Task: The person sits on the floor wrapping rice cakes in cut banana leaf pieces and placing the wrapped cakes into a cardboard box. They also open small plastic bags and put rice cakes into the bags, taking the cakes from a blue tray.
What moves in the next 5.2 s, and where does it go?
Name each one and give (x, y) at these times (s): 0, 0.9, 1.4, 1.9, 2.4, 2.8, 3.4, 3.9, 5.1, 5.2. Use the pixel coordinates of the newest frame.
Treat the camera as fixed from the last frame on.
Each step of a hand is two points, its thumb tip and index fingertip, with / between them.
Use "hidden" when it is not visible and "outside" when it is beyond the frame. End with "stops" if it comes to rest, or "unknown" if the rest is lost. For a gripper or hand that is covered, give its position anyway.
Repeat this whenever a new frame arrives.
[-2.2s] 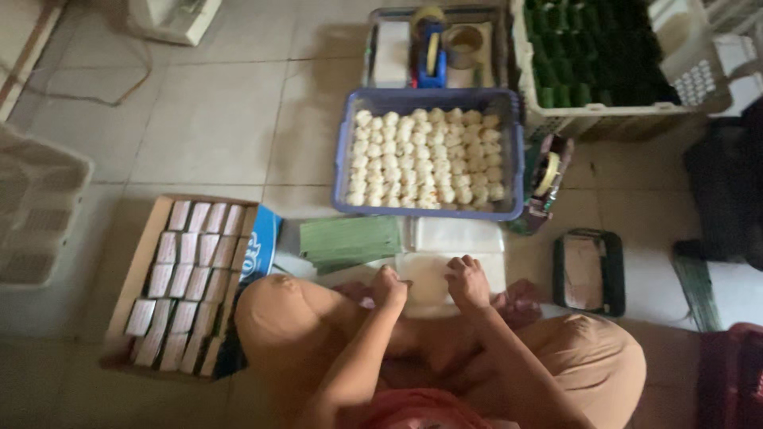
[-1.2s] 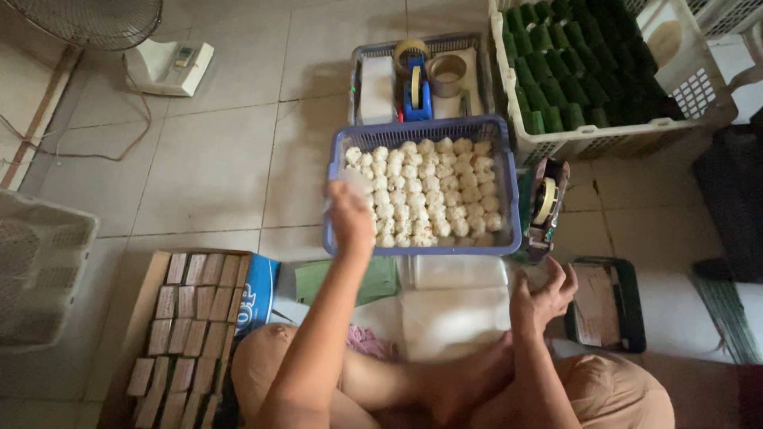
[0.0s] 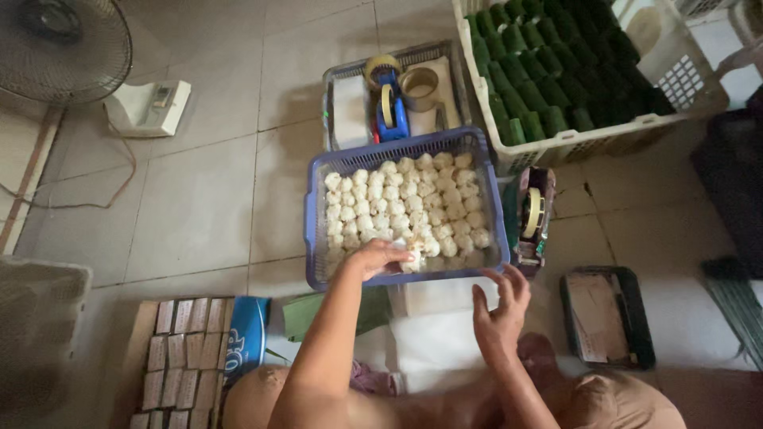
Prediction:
thin translucent plastic sheet: (397, 249) (418, 307) (394, 297) (378, 303) (389, 307) (416, 310) (462, 308) (398, 332) hidden hidden
white rice cake: (399, 248) (410, 306) (389, 311) (373, 326) (391, 314) (422, 316) (468, 312) (405, 328) hidden hidden
cut banana leaf piece: hidden hidden hidden hidden hidden hidden hidden (370, 358) (410, 331) (414, 333)
left hand: (412, 259)/(407, 250) (404, 308)/(394, 269) (392, 326)/(374, 282) (393, 338)/(380, 296) (407, 316)/(401, 298) (392, 299)/(386, 294) (313, 297)/(317, 292) (351, 318)/(400, 313) (408, 337)/(398, 300) (412, 336)/(399, 303)
right hand: (475, 289)/(485, 271) (416, 320)/(419, 297) (409, 314)/(403, 315) (387, 357)/(396, 308) (408, 338)/(425, 296) (433, 323)/(429, 308) (465, 313)/(463, 297) (404, 336)/(402, 322) (414, 349)/(422, 324) (420, 348)/(426, 325)

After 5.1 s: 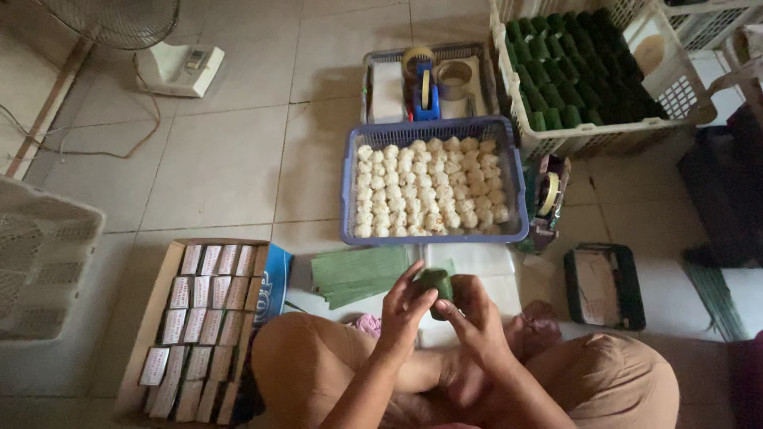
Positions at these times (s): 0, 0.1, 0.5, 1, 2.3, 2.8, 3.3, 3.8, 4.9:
cut banana leaf piece: (434, 290) (433, 295) (457, 294) (469, 277) (461, 269) (472, 269) (431, 278) (439, 286) (402, 298)
clear plastic wrapper: hidden hidden hidden (462, 267) (467, 260) (445, 260) (431, 275) (439, 285) (405, 300)
left hand: (431, 294)/(423, 263) (431, 298)/(418, 270) (431, 280)/(425, 274) (423, 266)/(417, 267) (438, 269)/(415, 256) (418, 248)/(413, 247) (421, 281)/(417, 254) (456, 290)/(443, 271) (412, 291)/(401, 271)
right hand: (439, 303)/(445, 284) (440, 306)/(445, 289) (460, 293)/(465, 278) (471, 279)/(479, 266) (455, 265)/(462, 252) (465, 262)/(473, 253) (443, 280)/(449, 274) (456, 291)/(456, 286) (528, 255)/(536, 255)

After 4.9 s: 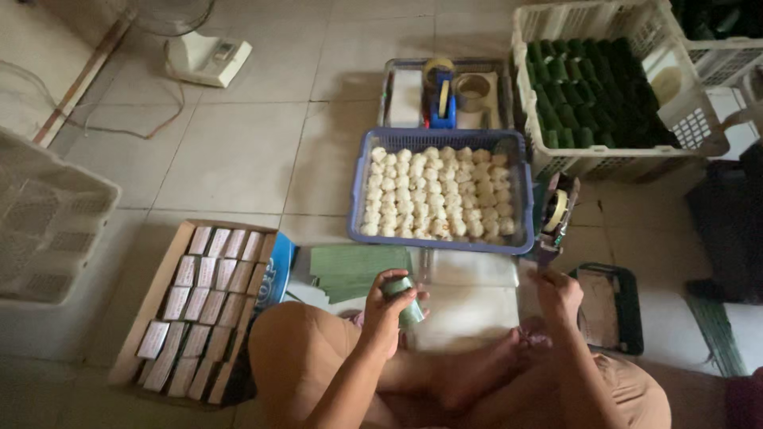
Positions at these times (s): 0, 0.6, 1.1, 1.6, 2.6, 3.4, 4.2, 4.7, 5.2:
cut banana leaf piece: (403, 300) (408, 312) (416, 305) (425, 295) (454, 308) (461, 290) (445, 299) (160, 332) (140, 366)
clear plastic wrapper: (405, 303) (412, 311) (418, 304) (425, 297) (452, 314) (462, 291) (461, 290) (172, 328) hidden
small pink paper label: (551, 276) (442, 306) (416, 297) (433, 286) hidden hidden hidden hidden hidden
left hand: (414, 294)/(404, 273) (420, 310)/(402, 265) (430, 306)/(413, 268) (434, 304)/(424, 271) (442, 301)/(439, 299) (453, 314)/(454, 308) (441, 321)/(433, 290) (178, 331)/(159, 319) (149, 350)/(146, 349)
right hand: (531, 271)/(539, 272) (453, 301)/(458, 290) (440, 308)/(438, 297) (435, 323)/(442, 288) (550, 252)/(545, 253) (518, 292)/(513, 280) (466, 297)/(460, 263) (444, 260)/(447, 231) (437, 271)/(433, 249)

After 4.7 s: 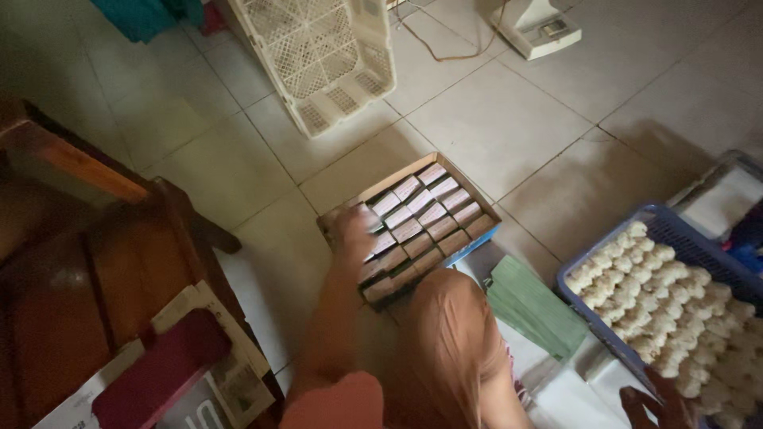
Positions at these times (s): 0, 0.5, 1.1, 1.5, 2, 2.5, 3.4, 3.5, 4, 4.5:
cut banana leaf piece: (370, 220) (338, 228) stops
thin translucent plastic sheet: hidden hidden hidden hidden hidden outside (557, 422) (555, 417) (649, 314) (592, 321)
left hand: (369, 225)/(366, 206) (342, 219)/(340, 215) (367, 221)/(326, 219) (384, 245)/(343, 240) (416, 227)/(384, 200) (452, 210)/(424, 181) (521, 391)/(513, 378) (531, 395)/(525, 394) (624, 310)/(618, 307) (587, 342)/(581, 327)
right hand: (623, 380)/(652, 360) (596, 376)/(614, 358) (556, 390)/(571, 367) (557, 394)/(573, 372) (592, 428)/(614, 410) outside outside outside outside/(584, 428) (564, 428)/(566, 421)

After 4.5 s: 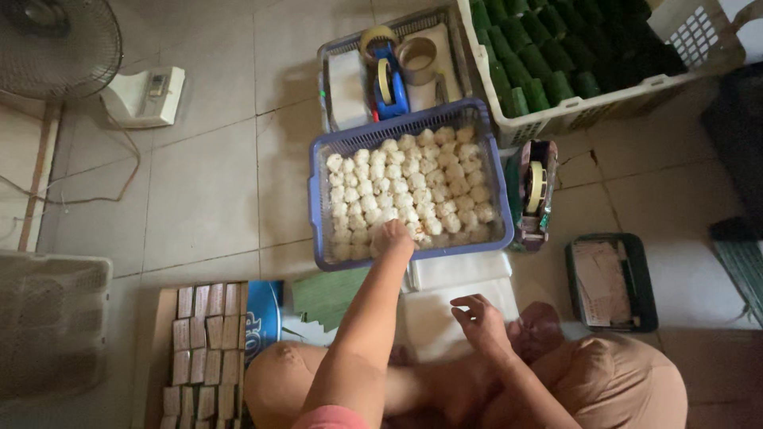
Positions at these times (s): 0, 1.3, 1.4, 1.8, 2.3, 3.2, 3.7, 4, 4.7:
thin translucent plastic sheet: (391, 231) (420, 286) (424, 275) (405, 269) (398, 282) (443, 289) (466, 287) (447, 292) (408, 323)
white rice cake: (392, 234) (407, 284) (411, 283) (405, 280) (401, 292) (456, 289) (479, 288) (465, 285) hidden
cut banana leaf piece: hidden hidden hidden hidden hidden hidden (309, 285) (369, 284) (413, 316)
left hand: (412, 239)/(401, 235) (385, 276)/(400, 269) (398, 286)/(406, 265) (394, 288)/(396, 264) (416, 301)/(415, 282) (329, 280)/(298, 276) (304, 280)/(299, 280) (340, 291)/(345, 276) (372, 294)/(410, 277)
right hand: (455, 311)/(453, 303) (429, 295)/(438, 265) (427, 299)/(428, 272) (411, 295)/(410, 276) (409, 314)/(419, 280) (457, 299)/(455, 280) (482, 291)/(482, 276) (466, 292)/(467, 274) (421, 317)/(420, 297)

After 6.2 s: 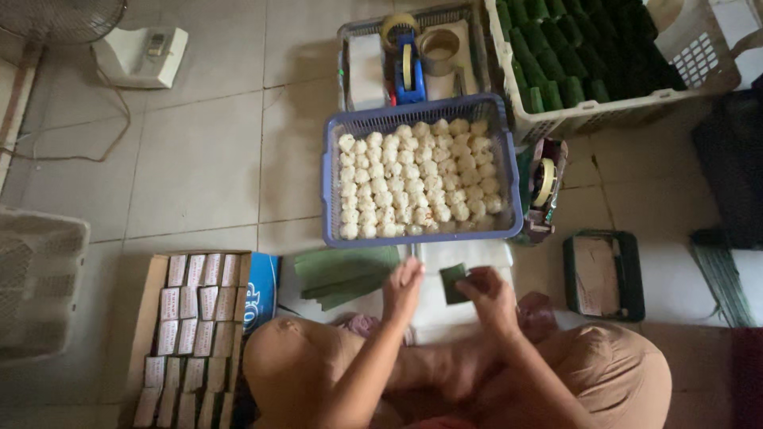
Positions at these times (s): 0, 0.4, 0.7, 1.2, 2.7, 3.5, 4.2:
cut banana leaf piece: (455, 284) (465, 260) (461, 258) (455, 261) (432, 284) (436, 299) (447, 307)
clear plastic wrapper: (463, 256) (463, 256) (457, 256) (459, 254) (429, 290) (442, 305) (455, 313)
left hand: (424, 267)/(419, 265) (431, 255)/(415, 252) (433, 256)/(418, 255) (432, 243)/(429, 245) (431, 281)/(432, 266) (441, 294)/(443, 280) (453, 302)/(452, 278)
right hand: (460, 286)/(469, 275) (469, 261)/(482, 241) (460, 259)/(472, 239) (453, 262)/(461, 243) (455, 284)/(452, 277) (587, 253)/(592, 249) (579, 264)/(583, 266)

